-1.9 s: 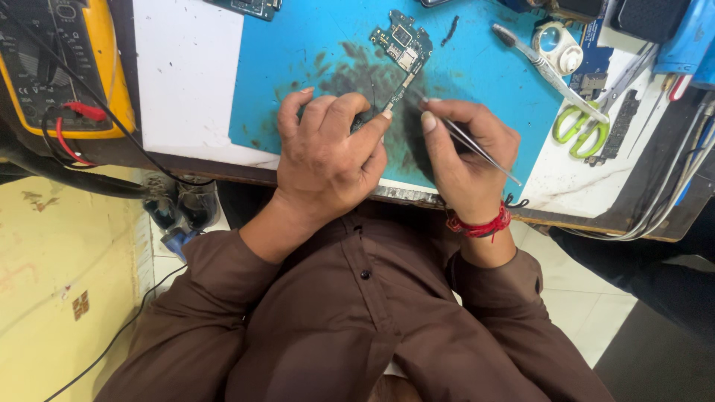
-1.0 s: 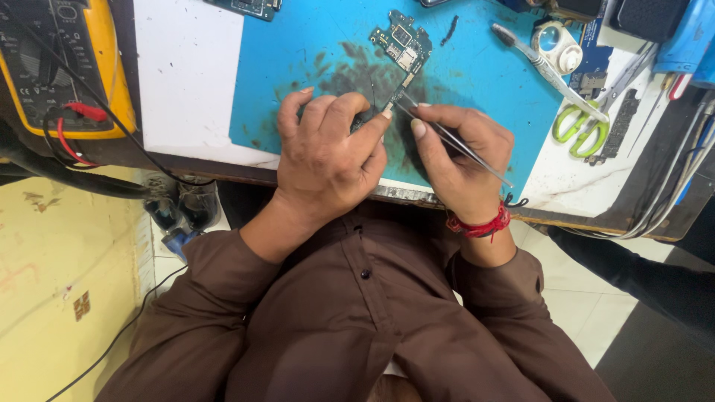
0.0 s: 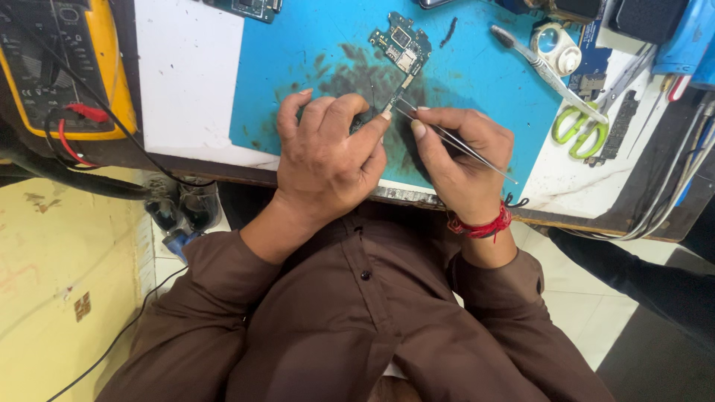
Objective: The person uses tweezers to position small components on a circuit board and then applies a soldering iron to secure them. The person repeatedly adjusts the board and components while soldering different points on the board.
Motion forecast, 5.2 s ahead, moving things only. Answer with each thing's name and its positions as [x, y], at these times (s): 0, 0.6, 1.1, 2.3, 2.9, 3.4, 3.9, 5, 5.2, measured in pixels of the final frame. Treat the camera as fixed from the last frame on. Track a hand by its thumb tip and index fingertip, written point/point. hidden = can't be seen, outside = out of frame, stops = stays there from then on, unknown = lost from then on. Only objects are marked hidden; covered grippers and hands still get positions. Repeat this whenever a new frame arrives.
metal tweezers: [456, 142] [460, 142] [451, 152] [449, 154] [459, 142] [464, 162] [465, 146] [466, 84] [464, 84]
left hand: [375, 135]/[385, 114] [379, 133]/[374, 108] [381, 133]/[375, 119] [379, 131]/[373, 115] [380, 129]/[374, 113] [394, 151]/[386, 142] [403, 160]/[368, 149] [377, 143]/[375, 134] [379, 142]/[375, 134]
right hand: [420, 125]/[423, 112] [423, 123]/[429, 112] [414, 136]/[417, 126] [410, 137]/[412, 128] [424, 121]/[431, 107] [421, 152]/[433, 141] [428, 132]/[439, 119] [419, 82]/[420, 88] [414, 82]/[417, 90]

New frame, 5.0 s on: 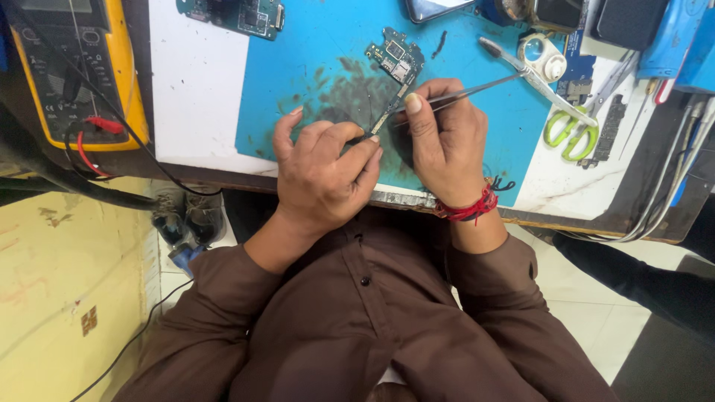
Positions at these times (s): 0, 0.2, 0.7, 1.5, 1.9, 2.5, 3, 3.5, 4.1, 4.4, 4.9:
metal tweezers: [458, 95] [456, 94] [457, 94] [451, 118] [496, 102] [473, 124] [474, 125] [473, 119] [461, 74] [444, 37] outside
smartphone with glossy screen: [437, 7] [437, 7] [437, 7] [437, 7] [437, 7] [437, 7] [437, 7] [437, 7] [437, 7] outside outside
left hand: [375, 152]/[374, 143] [377, 151]/[373, 143] [376, 150]/[373, 143] [376, 155]/[372, 146] [392, 164]/[372, 152] [412, 144]/[399, 104] [409, 141]/[397, 103] [408, 140]/[398, 103] [406, 140]/[398, 103] stops
right hand: [413, 94]/[415, 99] [409, 94]/[412, 101] [408, 96]/[409, 104] [411, 134]/[405, 130] [458, 106]/[474, 78] [443, 105]/[452, 92] [442, 106]/[451, 94] [443, 101]/[452, 88] [413, 50]/[453, 0] [444, 2]/outside outside

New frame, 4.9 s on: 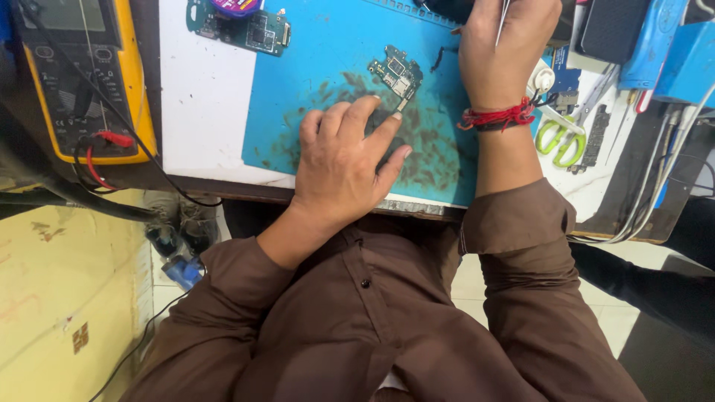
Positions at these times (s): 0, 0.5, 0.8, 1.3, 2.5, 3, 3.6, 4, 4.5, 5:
metal tweezers: [504, 13] [444, 45] [433, 55] [481, 147] [456, 148] [454, 148] [458, 147] stops
smartphone with glossy screen: [449, 8] [442, 6] [437, 4] [429, 2] stops
left hand: [404, 153]/[395, 117] [405, 154]/[395, 119] [405, 154]/[397, 121] [385, 148]/[399, 116] stops
right hand: outside [444, 11]/[452, 9] [408, 12]/[431, 9] [453, 132]/[464, 107] [434, 134]/[443, 120] [432, 138]/[441, 123] [438, 133]/[447, 119] [439, 132]/[448, 117] stops

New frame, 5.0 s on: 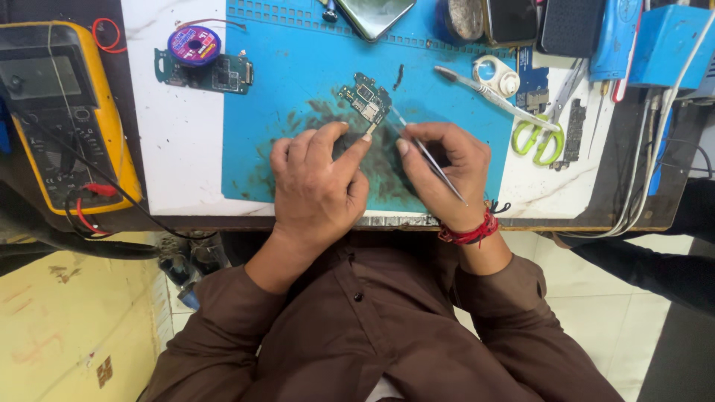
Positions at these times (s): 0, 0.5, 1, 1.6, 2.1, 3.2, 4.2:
metal tweezers: [427, 155] [429, 156] [434, 155] [435, 159] [432, 159] [433, 184] [437, 156]
left hand: [354, 168]/[366, 137] [353, 168]/[367, 137] [353, 168]/[367, 138] [353, 168]/[367, 137] [353, 167]/[367, 138] [373, 179]/[373, 166] [380, 173]/[368, 138]
right hand: [404, 143]/[411, 129] [407, 140]/[414, 130] [412, 138]/[418, 129] [409, 142]/[416, 133] [411, 142]/[418, 135] [405, 182]/[414, 159] [405, 139]/[414, 131]

